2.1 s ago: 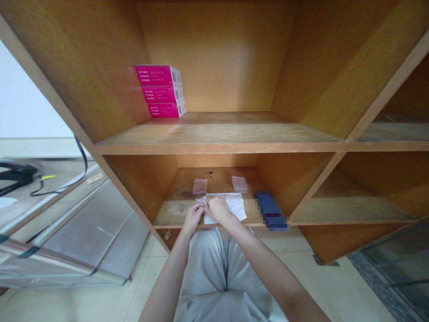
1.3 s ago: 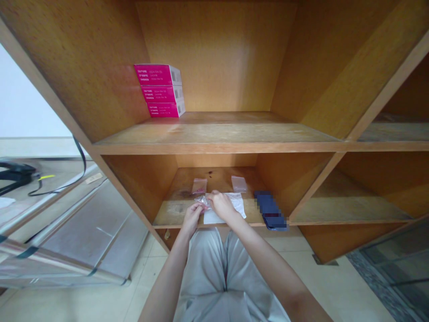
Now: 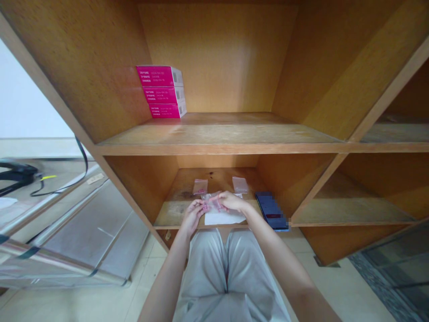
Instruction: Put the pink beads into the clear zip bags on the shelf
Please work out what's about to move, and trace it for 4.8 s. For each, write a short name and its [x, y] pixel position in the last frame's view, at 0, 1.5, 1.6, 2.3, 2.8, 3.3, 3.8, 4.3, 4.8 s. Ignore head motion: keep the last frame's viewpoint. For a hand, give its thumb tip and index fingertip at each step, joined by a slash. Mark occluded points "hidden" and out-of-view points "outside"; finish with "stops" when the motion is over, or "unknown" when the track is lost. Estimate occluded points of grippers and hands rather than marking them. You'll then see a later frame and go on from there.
clear zip bag: [210, 200] [208, 199] [208, 199] [207, 199] [213, 199] [217, 197] stops
left hand: [204, 206]/[202, 204] [214, 205]/[212, 193] [214, 205]/[213, 194] [212, 204]/[210, 195] [221, 204]/[217, 198] [226, 205]/[222, 197] stops
right hand: [220, 204]/[210, 204] [211, 202]/[207, 202] [211, 201]/[209, 203] [230, 188]/[225, 186] [229, 189]/[221, 190] [230, 189]/[220, 190] [231, 189]/[222, 190] [232, 190]/[225, 190] [231, 191]/[226, 189]

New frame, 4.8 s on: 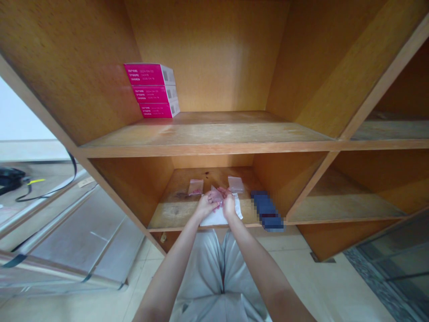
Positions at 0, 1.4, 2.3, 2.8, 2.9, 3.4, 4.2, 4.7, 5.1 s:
clear zip bag: [214, 196] [202, 200] [201, 200] [203, 201] [205, 198] [210, 197] [210, 206] [212, 211] [211, 212]
left hand: [222, 204]/[220, 195] [207, 203]/[205, 196] [207, 203]/[206, 195] [206, 203]/[204, 192] [204, 201]/[203, 191] [203, 199]/[206, 193] [209, 204]/[211, 202] [208, 202]/[208, 201] [206, 201]/[205, 203]
right hand: [227, 191]/[221, 189] [227, 192]/[220, 190] [226, 190]/[218, 191] [212, 197]/[213, 199] [214, 196]/[216, 197] [219, 194]/[221, 195] [218, 199]/[217, 192] [220, 201]/[219, 204] [221, 201]/[220, 204]

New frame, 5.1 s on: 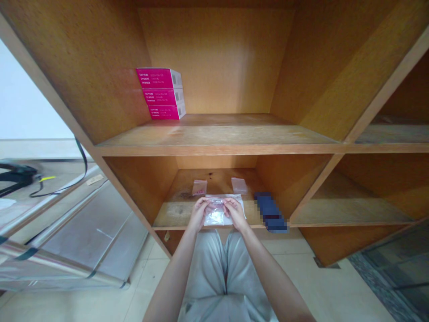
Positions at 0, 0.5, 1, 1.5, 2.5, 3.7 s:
left hand: [210, 201]/[210, 203] [211, 202]/[211, 204] [211, 205]/[210, 205] [215, 206]/[215, 207] [218, 208]/[218, 209] [213, 203]/[216, 203]

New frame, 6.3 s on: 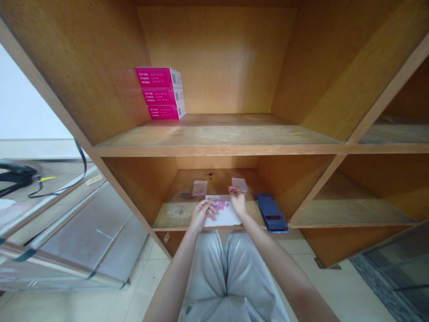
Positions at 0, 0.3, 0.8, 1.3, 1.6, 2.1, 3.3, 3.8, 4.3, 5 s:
clear zip bag with pink beads: [199, 188] [199, 188] [199, 188] [199, 188] [200, 188] [194, 181] [206, 199] [206, 201] [204, 200] [200, 198]
left hand: [211, 202]/[214, 205] [210, 201]/[211, 202] [202, 196]/[203, 191] [202, 194]/[204, 194] [201, 192]/[202, 191] [190, 186]/[189, 184] [199, 201]/[195, 198] [199, 202]/[199, 197] [202, 205]/[203, 201] [204, 203]/[204, 202]
right hand: [232, 193]/[230, 189] [231, 197]/[228, 193] [231, 197]/[228, 193] [231, 197]/[228, 191] [231, 197]/[229, 191] [232, 197]/[228, 193] [221, 196]/[219, 191] [214, 199]/[213, 200] [213, 197]/[211, 197] [206, 202]/[204, 203]

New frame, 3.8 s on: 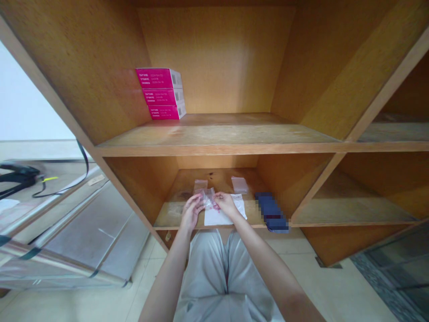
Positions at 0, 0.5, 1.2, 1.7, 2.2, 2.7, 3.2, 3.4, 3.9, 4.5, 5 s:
left hand: [199, 201]/[199, 196] [202, 204]/[203, 200] [204, 202]/[204, 201] [204, 202]/[205, 201] [204, 201]/[206, 201] [204, 203]/[206, 201] [205, 203]/[206, 202] stops
right hand: [214, 198]/[213, 199] [213, 196]/[211, 196] [206, 201]/[204, 202] [208, 200]/[206, 206] [207, 202]/[204, 202] [206, 203]/[205, 202] [206, 204]/[207, 206] [206, 203]/[207, 206] [206, 203]/[209, 204] [208, 196]/[210, 196] [209, 198]/[209, 195]

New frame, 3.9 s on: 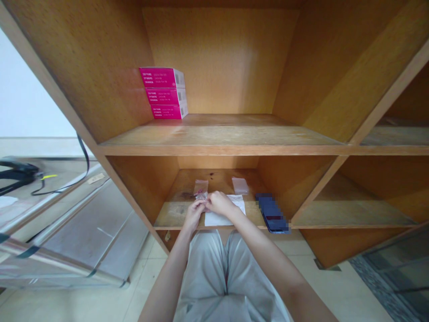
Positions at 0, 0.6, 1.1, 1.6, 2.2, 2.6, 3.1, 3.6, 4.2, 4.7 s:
left hand: [206, 205]/[207, 203] [204, 203]/[204, 205] [205, 204]/[206, 205] [205, 203]/[205, 204] [203, 202]/[200, 193] [203, 202]/[199, 193] [203, 201]/[201, 196] [209, 209]/[207, 194] [206, 207]/[206, 197] [205, 204]/[203, 198]
right hand: [207, 203]/[209, 204] [209, 197]/[210, 197] [210, 198]/[209, 196] [209, 197]/[206, 196] [215, 195]/[210, 195] [214, 199]/[208, 200] [209, 200]/[206, 198] [208, 205]/[205, 204] [209, 206]/[206, 207] [224, 188]/[220, 191]

